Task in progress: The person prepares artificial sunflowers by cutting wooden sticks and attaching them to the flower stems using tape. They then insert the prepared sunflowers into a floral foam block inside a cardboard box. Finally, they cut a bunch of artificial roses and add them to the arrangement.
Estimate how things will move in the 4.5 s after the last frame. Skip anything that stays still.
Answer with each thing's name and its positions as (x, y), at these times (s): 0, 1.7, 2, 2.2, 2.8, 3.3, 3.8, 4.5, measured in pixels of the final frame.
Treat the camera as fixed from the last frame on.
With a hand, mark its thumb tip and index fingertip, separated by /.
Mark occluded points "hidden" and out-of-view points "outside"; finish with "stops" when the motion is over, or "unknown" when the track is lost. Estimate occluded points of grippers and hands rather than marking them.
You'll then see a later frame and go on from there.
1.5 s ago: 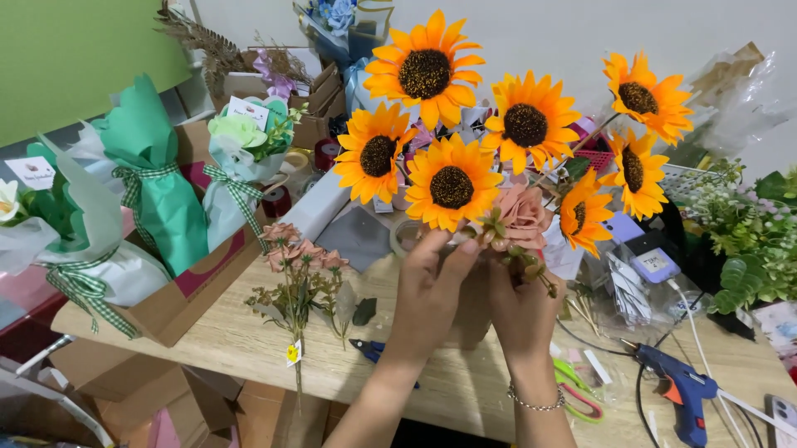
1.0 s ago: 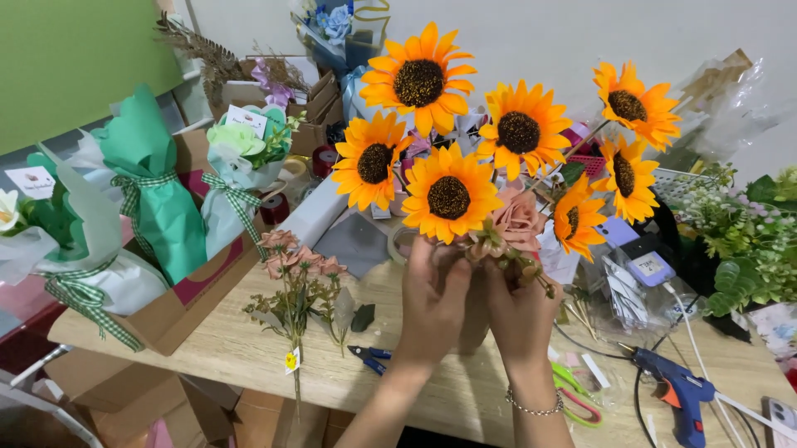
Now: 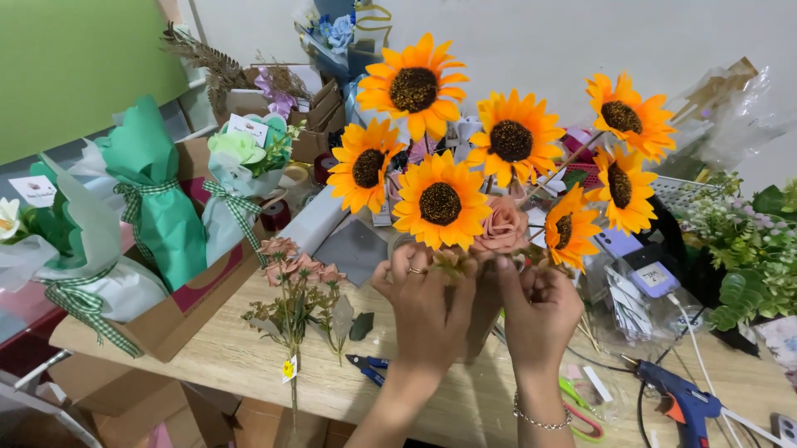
cardboard box with sunflower arrangement: (468, 224) (468, 224) (472, 228) (469, 231) (513, 247) (514, 250) (501, 245) (487, 236)
blue hot glue gun: (680, 396) hidden (704, 389) (617, 377) (581, 356) (592, 359) (601, 349) (593, 338)
single pink rose sprig: (499, 233) (505, 233) (507, 232) (538, 227) hidden hidden (596, 247) (573, 241)
left hand: (470, 268)/(464, 281) (424, 303)/(395, 251) (456, 296)/(411, 241) (471, 300)/(431, 251) (497, 319)/(443, 271) (497, 321)/(446, 274) (499, 316)/(443, 270) (475, 305)/(432, 250)

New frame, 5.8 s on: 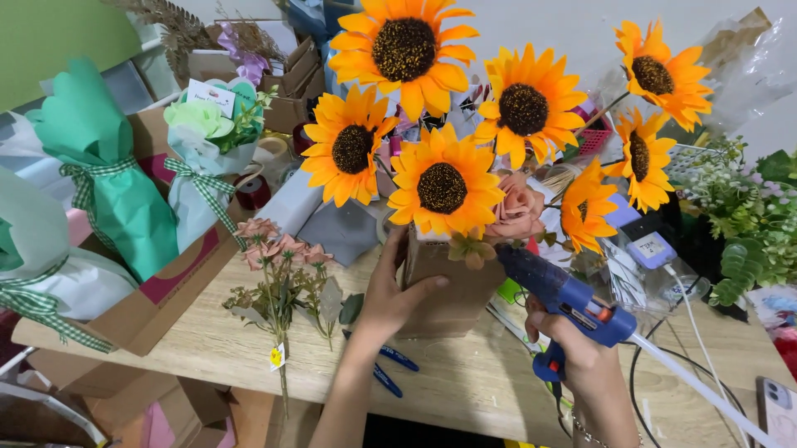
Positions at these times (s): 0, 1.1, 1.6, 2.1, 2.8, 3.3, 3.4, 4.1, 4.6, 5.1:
cardboard box with sunflower arrangement: (468, 209) (465, 193) (470, 199) stops
blue hot glue gun: (564, 305) (657, 346) (642, 356) (631, 343) stops
blue-handled wire cutters: (386, 365) (386, 365) (386, 365) (386, 365) (371, 348) (317, 353) (314, 352) (320, 354) (334, 356) (333, 357)
single pink rose sprig: (514, 214) (510, 198) (512, 187) (512, 187) hidden hidden hidden hidden hidden hidden
left hand: (444, 277)/(411, 219) (442, 277)/(400, 223) (399, 298)/(387, 251) (279, 360)/(269, 365) (249, 384)/(239, 378) (265, 321)/(264, 318) (262, 319)/(262, 319) (268, 327)/(262, 332) (270, 325)/(260, 338) (271, 321)/(267, 331)
right hand: (536, 314)/(535, 315) (658, 363)/(648, 357) (653, 370)/(686, 374) (475, 369)/(460, 357) (381, 362)/(379, 359) (313, 370)/(329, 370) (313, 368)/(331, 368) (320, 367)/(321, 372) (348, 370)/(351, 361) (347, 371)/(350, 361)

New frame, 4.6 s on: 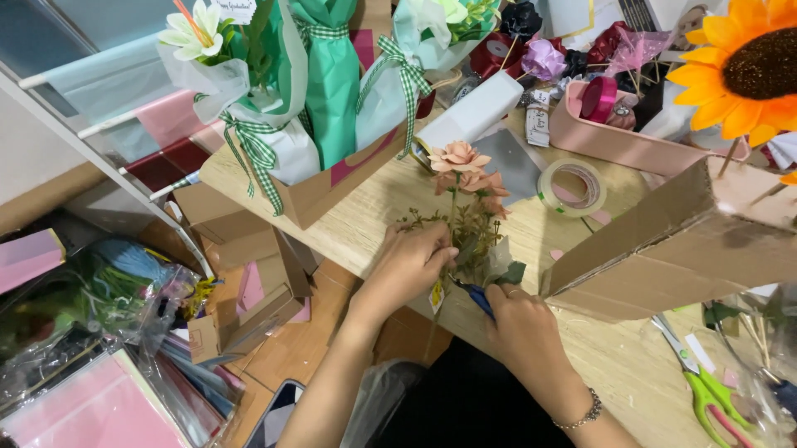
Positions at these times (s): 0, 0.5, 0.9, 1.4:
left hand: (452, 250)/(439, 259) (456, 246)/(448, 254) (456, 243)/(447, 254) (458, 241)/(455, 250)
right hand: (491, 315)/(496, 308) (487, 315)/(493, 307) (478, 314)/(488, 286) (466, 303)/(484, 291)

